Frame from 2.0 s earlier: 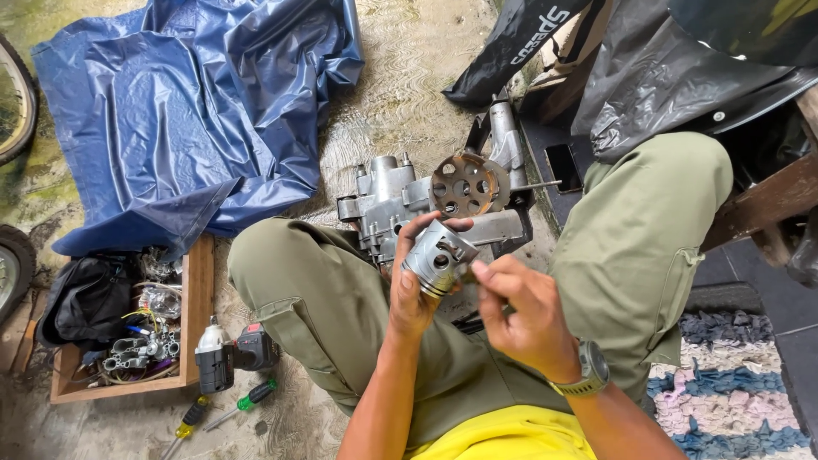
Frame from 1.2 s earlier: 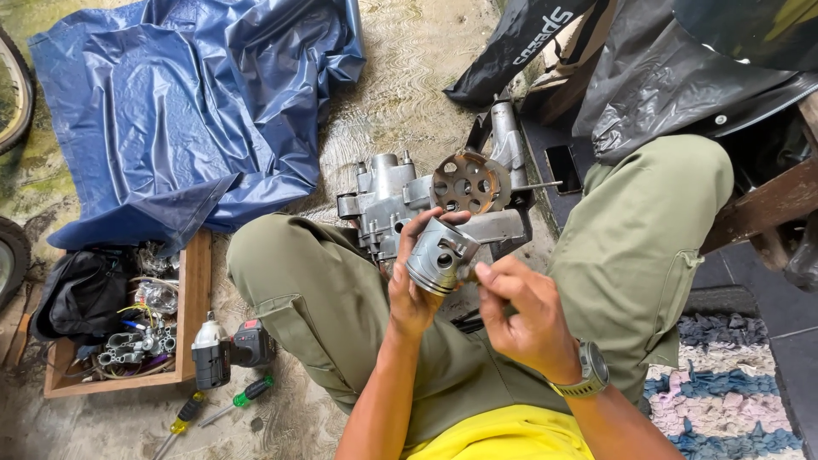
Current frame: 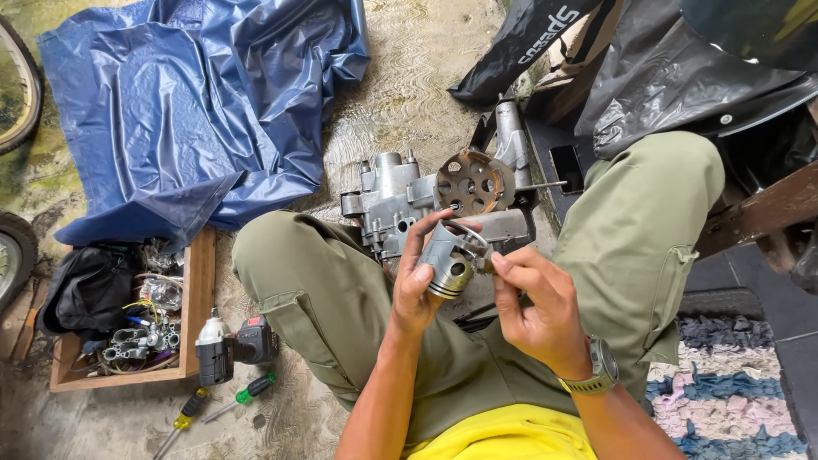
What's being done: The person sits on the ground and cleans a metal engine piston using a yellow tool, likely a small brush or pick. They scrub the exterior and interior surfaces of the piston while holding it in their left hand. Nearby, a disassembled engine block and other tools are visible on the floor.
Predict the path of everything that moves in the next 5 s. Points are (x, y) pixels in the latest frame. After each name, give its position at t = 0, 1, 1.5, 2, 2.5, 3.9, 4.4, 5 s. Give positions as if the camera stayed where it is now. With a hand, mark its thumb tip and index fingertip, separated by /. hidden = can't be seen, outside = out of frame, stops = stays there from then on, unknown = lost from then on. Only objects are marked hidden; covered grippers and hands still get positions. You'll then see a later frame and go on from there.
left hand: (426, 273)/(447, 210) (438, 280)/(448, 213) (419, 252)/(441, 210) (419, 247)/(442, 210) (413, 245)/(434, 207) (424, 255)/(432, 210) (435, 258)/(435, 213) (433, 258)/(431, 215)
right hand: (500, 272)/(485, 262) (503, 266)/(494, 262) (484, 282)/(475, 287) (491, 273)/(482, 281) (487, 272)/(479, 281) (494, 266)/(482, 271) (492, 267)/(479, 268) (494, 261)/(485, 268)

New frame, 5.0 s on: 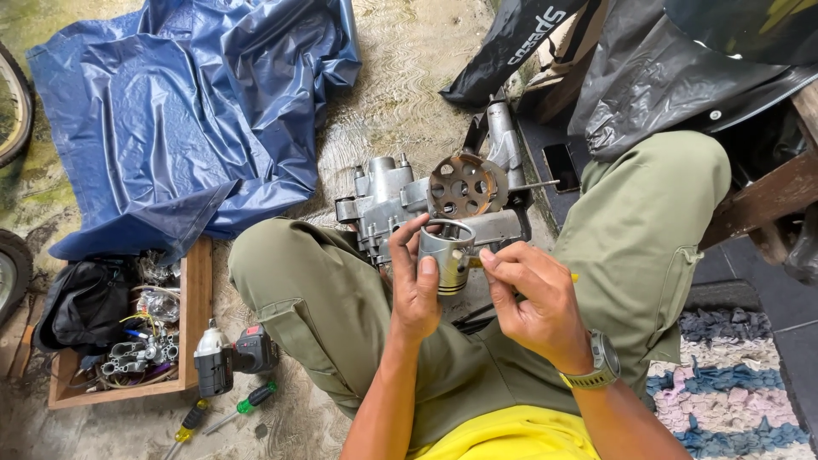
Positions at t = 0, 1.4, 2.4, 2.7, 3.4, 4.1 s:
left hand: (427, 263)/(423, 220) (408, 259)/(417, 221) (412, 255)/(425, 217) (412, 255)/(426, 216) (426, 264)/(430, 217) (417, 258)/(429, 216)

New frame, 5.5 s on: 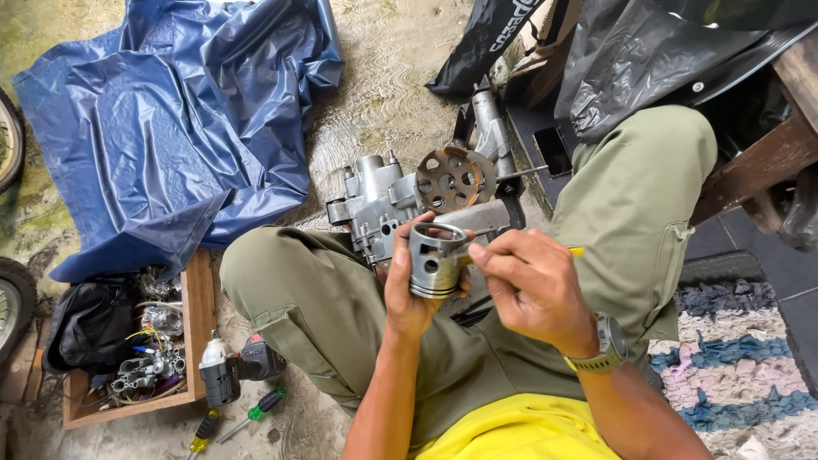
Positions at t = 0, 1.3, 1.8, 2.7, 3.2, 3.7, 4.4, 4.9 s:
small yellow-handled brush: (514, 254) (517, 251) (510, 260) (515, 253) (527, 236) (523, 241) (530, 240) (529, 243)
left hand: (397, 256)/(426, 217) (399, 253)/(425, 214) (403, 253)/(427, 213) (431, 264)/(440, 216) (425, 261)/(435, 215) (430, 266)/(440, 219) (429, 266)/(443, 218) (422, 266)/(437, 220)
right hand: (483, 260)/(469, 265) (486, 254)/(470, 258) (478, 266)/(462, 271) (481, 267)/(462, 267) (499, 246)/(480, 244) (489, 253)/(473, 258) (494, 253)/(478, 261) (495, 257)/(483, 266)

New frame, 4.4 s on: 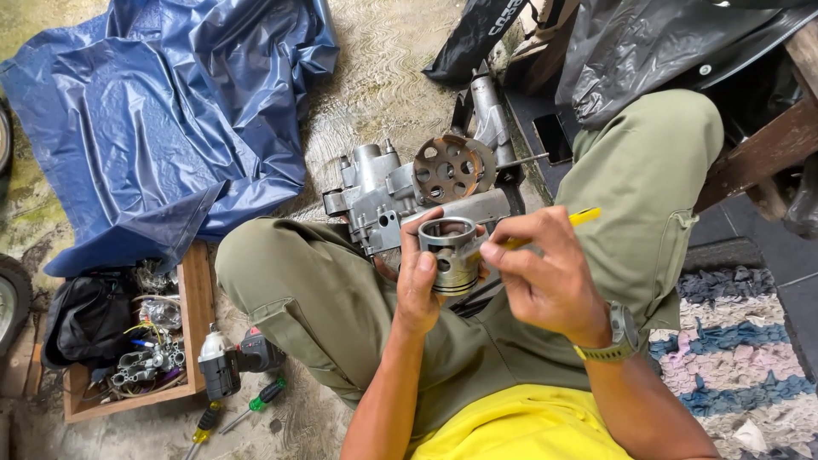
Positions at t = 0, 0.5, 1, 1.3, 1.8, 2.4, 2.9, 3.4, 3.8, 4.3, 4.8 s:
small yellow-handled brush: (532, 235) (531, 238) (531, 237) (537, 231) (532, 229) (536, 227) (550, 215) (540, 225) (534, 230) (543, 220) (533, 229)
left hand: (428, 262)/(441, 213) (420, 262)/(436, 214) (440, 268)/(449, 216) (436, 265)/(445, 213) (427, 268)/(437, 220) (442, 262)/(445, 213) (413, 262)/(444, 217) (452, 271)/(442, 209) (475, 274)/(454, 213) (493, 283)/(442, 204) (498, 284)/(444, 208)
right hand: (495, 248)/(478, 257) (495, 252)/(484, 261) (497, 248)/(482, 255) (505, 239)/(491, 248) (506, 235)/(489, 244) (507, 232)/(491, 240) (519, 214)/(510, 221) (509, 235)/(504, 232) (501, 236)/(498, 237) (511, 227)/(509, 228) (492, 244)/(489, 245)

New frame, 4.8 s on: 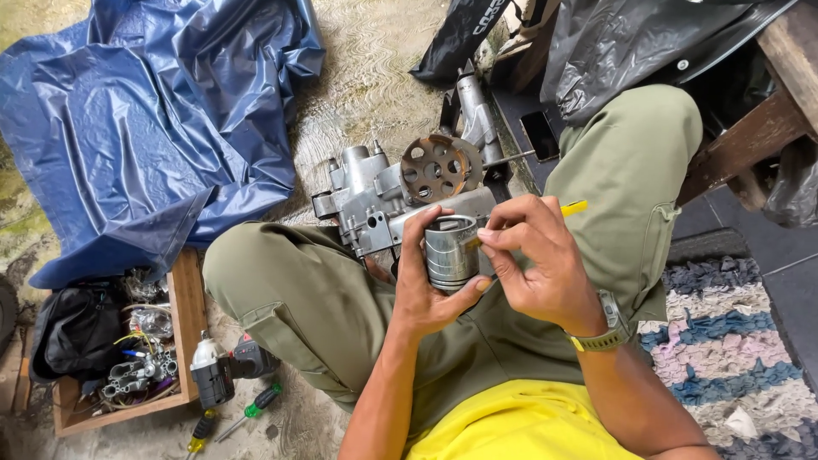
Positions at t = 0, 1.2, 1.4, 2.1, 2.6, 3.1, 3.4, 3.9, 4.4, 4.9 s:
small yellow-handled brush: (523, 225) (526, 225) (524, 226) (519, 227) (521, 231) (520, 229) (507, 232) (510, 234) (508, 236) (514, 233)
left hand: (490, 280)/(435, 205) (492, 277)/(435, 212) (494, 277)/(436, 213) (489, 270)/(416, 204) (486, 272)/(422, 209) stops

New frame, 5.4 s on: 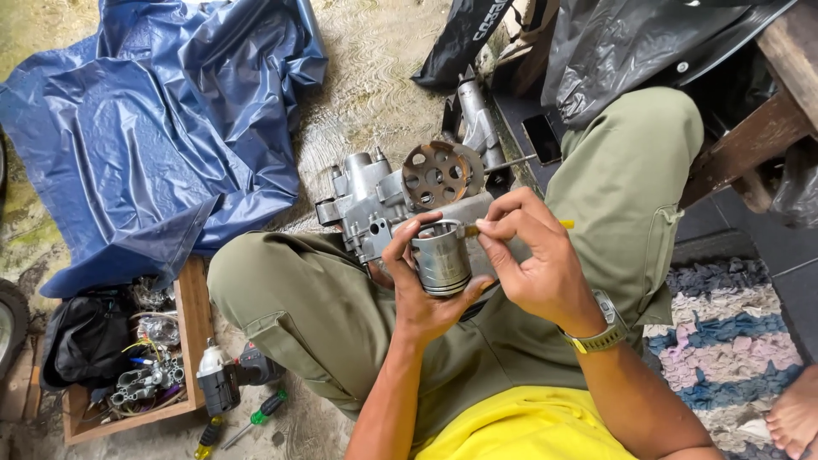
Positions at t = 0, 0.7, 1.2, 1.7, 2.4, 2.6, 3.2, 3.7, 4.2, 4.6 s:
small yellow-handled brush: (514, 229) (513, 230) (512, 235) (520, 236) (517, 240) (525, 235) (524, 243) stops
left hand: (489, 277)/(415, 221) (487, 276)/(412, 222) (484, 273)/(414, 222) (489, 268)/(423, 218) (472, 252)/(412, 210) (472, 251)/(415, 210) stops
right hand: (483, 230)/(480, 234) (482, 231)/(479, 237) (474, 243)/(475, 250) (479, 243)/(479, 250) (471, 251)/(477, 261) (478, 242)/(481, 253) (471, 252)/(475, 267) (473, 247)/(481, 264) (472, 250)/(481, 268) (476, 243)/(481, 259)

